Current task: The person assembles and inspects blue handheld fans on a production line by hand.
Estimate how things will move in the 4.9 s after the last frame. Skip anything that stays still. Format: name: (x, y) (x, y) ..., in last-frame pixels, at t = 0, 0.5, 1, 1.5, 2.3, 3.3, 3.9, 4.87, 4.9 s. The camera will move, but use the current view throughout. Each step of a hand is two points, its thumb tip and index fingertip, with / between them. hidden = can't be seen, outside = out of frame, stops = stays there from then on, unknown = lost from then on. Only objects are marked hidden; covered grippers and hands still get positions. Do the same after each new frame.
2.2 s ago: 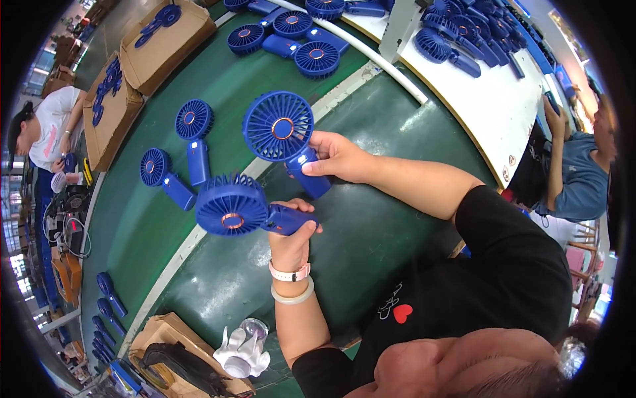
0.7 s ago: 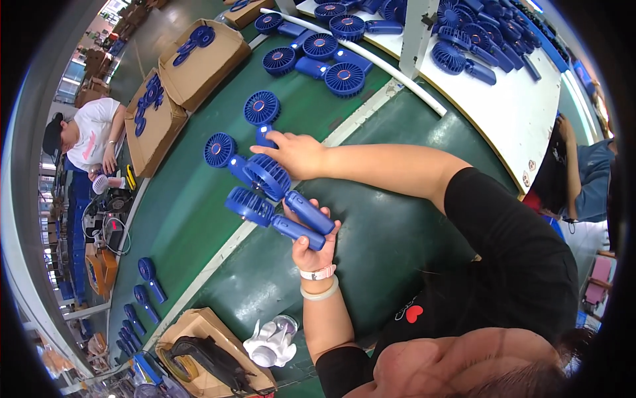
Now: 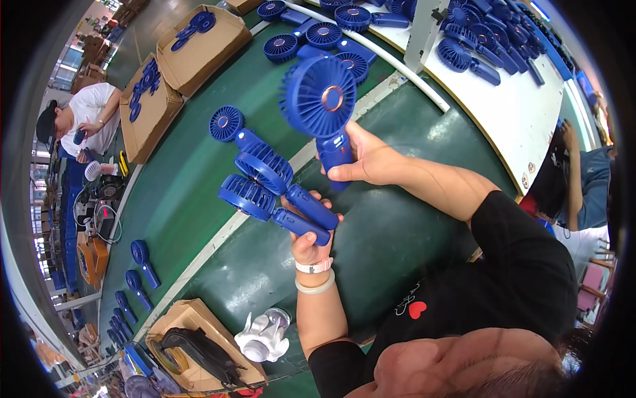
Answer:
blue handheld fan: (266, 207) (270, 207) (271, 206) (262, 164) (294, 164) (496, 94) (494, 104) stops
blue handheld fan: (281, 183) (284, 181) (286, 179) (306, 167) (318, 150) (501, 81) stops
blue handheld fan: (325, 114) (315, 141) (315, 140) (336, 193) (348, 139) (520, 87) hidden (522, 89) (522, 89)
blue handheld fan: (234, 130) (234, 130) (234, 130) (234, 130) (234, 130) (234, 130) (290, 75) (288, 193) (288, 191)
left hand: (314, 237)/(290, 191) (317, 235)/(291, 191) (323, 229)/(298, 190) (359, 213)/(322, 187) (354, 219)/(323, 186) (353, 217)/(358, 205) (360, 217)/(363, 203) (327, 215)/(314, 192) (328, 214)/(308, 190)
right hand: (329, 176)/(318, 129) (330, 170)/(315, 149) (329, 169)/(315, 151) (339, 225)/(310, 189) (358, 131)/(312, 155) (496, 107)/(505, 90) (317, 80)/(326, 62) (318, 208)/(303, 195) (317, 195)/(304, 183)

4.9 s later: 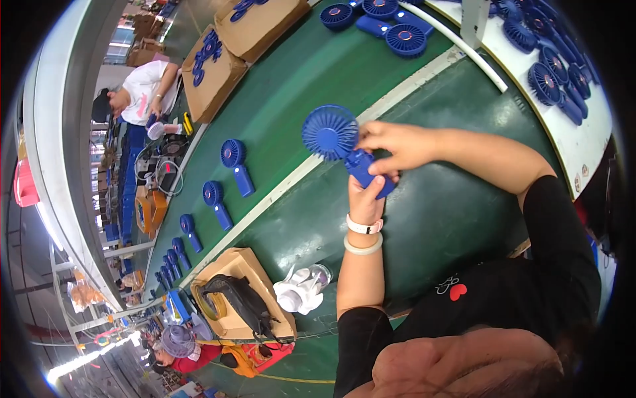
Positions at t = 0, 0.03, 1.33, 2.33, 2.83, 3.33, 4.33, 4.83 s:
blue handheld fan: (345, 147) (345, 146) (349, 148) (347, 149) (342, 143) (351, 148) (342, 152) (326, 162)
blue handheld fan: (396, 36) (396, 36) (344, 81) (379, 93) (377, 98) (381, 104) (385, 103) (339, 134)
left hand: (383, 176)/(372, 154) (384, 176)/(367, 151) (377, 168)/(364, 150) (378, 168)/(363, 149) (374, 169)/(357, 152) (378, 185)/(383, 174) (376, 186)/(364, 145) (370, 194)/(358, 145)
right hand: (375, 168)/(362, 155) (375, 156)/(363, 143) (377, 94)/(364, 78) (420, 96)/(391, 111) (418, 97)/(390, 119) (400, 133)/(387, 122) (398, 142)/(385, 125) (354, 130)/(338, 114)

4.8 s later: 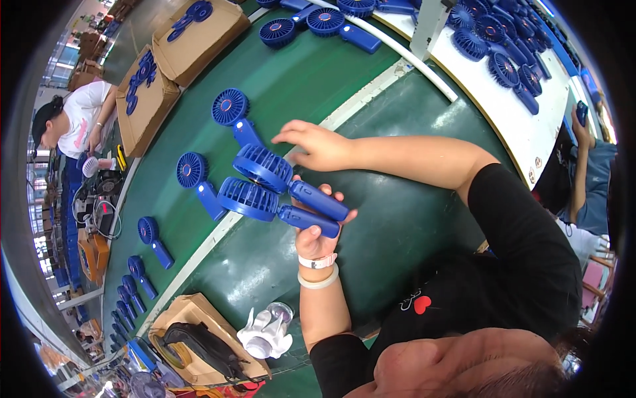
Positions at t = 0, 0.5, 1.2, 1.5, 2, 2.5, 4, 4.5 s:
blue handheld fan: (270, 207) (275, 210) (276, 209) (271, 211) (275, 209) (276, 210) (306, 158) (316, 149)
blue handheld fan: (284, 180) (288, 181) (290, 180) (283, 182) (286, 180) (288, 180) (323, 139) (329, 131)
blue handheld fan: (237, 118) (255, 110) (325, 141) (328, 135) (329, 130) (321, 131) (355, 126) (357, 118)
left hand: (320, 230)/(301, 177) (327, 234)/(303, 176) (328, 232)/(304, 178) (324, 229)/(297, 180) (328, 227)/(300, 180) (331, 227)/(300, 177) (358, 208)/(323, 178) (352, 208)/(354, 201)
right hand: (294, 158)/(275, 143) (286, 121)/(286, 105) (339, 169)/(324, 149) (339, 168)/(325, 147) (339, 157)/(324, 143) (337, 166)/(322, 143) (375, 136)/(324, 153) (365, 125)/(327, 149)

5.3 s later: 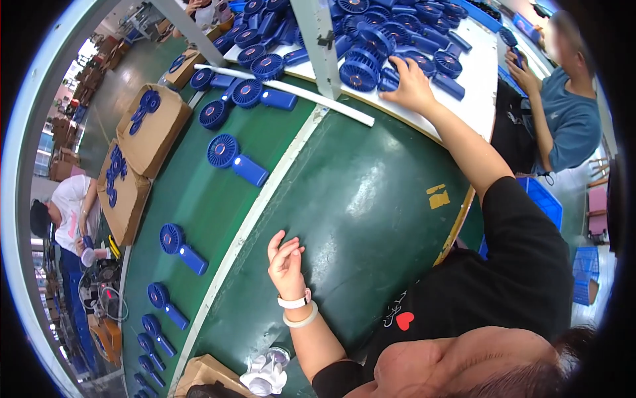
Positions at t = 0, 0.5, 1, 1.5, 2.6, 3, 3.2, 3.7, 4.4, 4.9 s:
blue handheld fan: (376, 57) (363, 59) stops
blue handheld fan: (386, 46) (365, 46) stops
blue handheld fan: (235, 158) (235, 158) (240, 226) (244, 239) (245, 251) (243, 253) (241, 255) (232, 262) (226, 271) (216, 282)
blue handheld fan: (219, 108) (219, 108) (219, 108) (219, 108) (254, 166) (248, 173) (256, 190) (258, 200) (238, 245) (235, 255)
blue handheld fan: (180, 247) (180, 247) (180, 247) (180, 247) (180, 247) (180, 247) (180, 247) (180, 247) (180, 247) (201, 179)
left hand: (297, 249)/(298, 243) (300, 252)/(295, 241) (271, 261)/(269, 233) (258, 273)/(269, 238) (276, 254)/(260, 242) (273, 256)/(257, 242) (273, 256)/(257, 245) (283, 260)/(267, 251) (274, 285)/(251, 252) (270, 299)/(245, 264)
right hand: (385, 93)/(392, 56) (274, 165)/(269, 146) (274, 215)/(268, 229) (243, 151)/(234, 146) (266, 166)/(239, 157) (272, 186)/(252, 160) (269, 214)/(262, 195) (278, 218)/(264, 206) (254, 223)/(252, 224) (241, 184)/(233, 168)

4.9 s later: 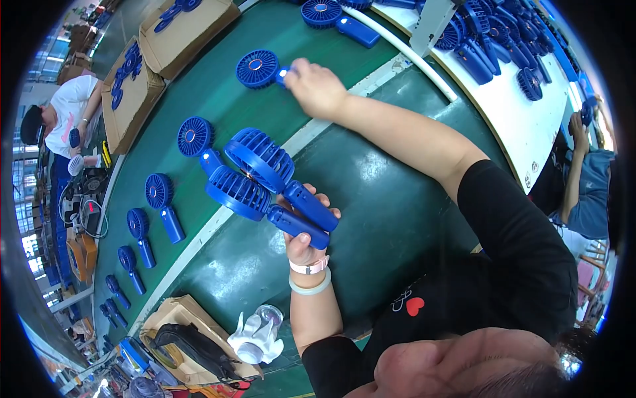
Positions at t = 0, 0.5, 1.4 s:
blue handheld fan: (259, 204) (260, 207) (252, 216)
blue handheld fan: (278, 176) (278, 181) (264, 188)
blue handheld fan: (269, 72) (303, 124) (299, 144)
right hand: (293, 100)/(290, 81) (322, 155)/(307, 126) (319, 167)/(304, 147)

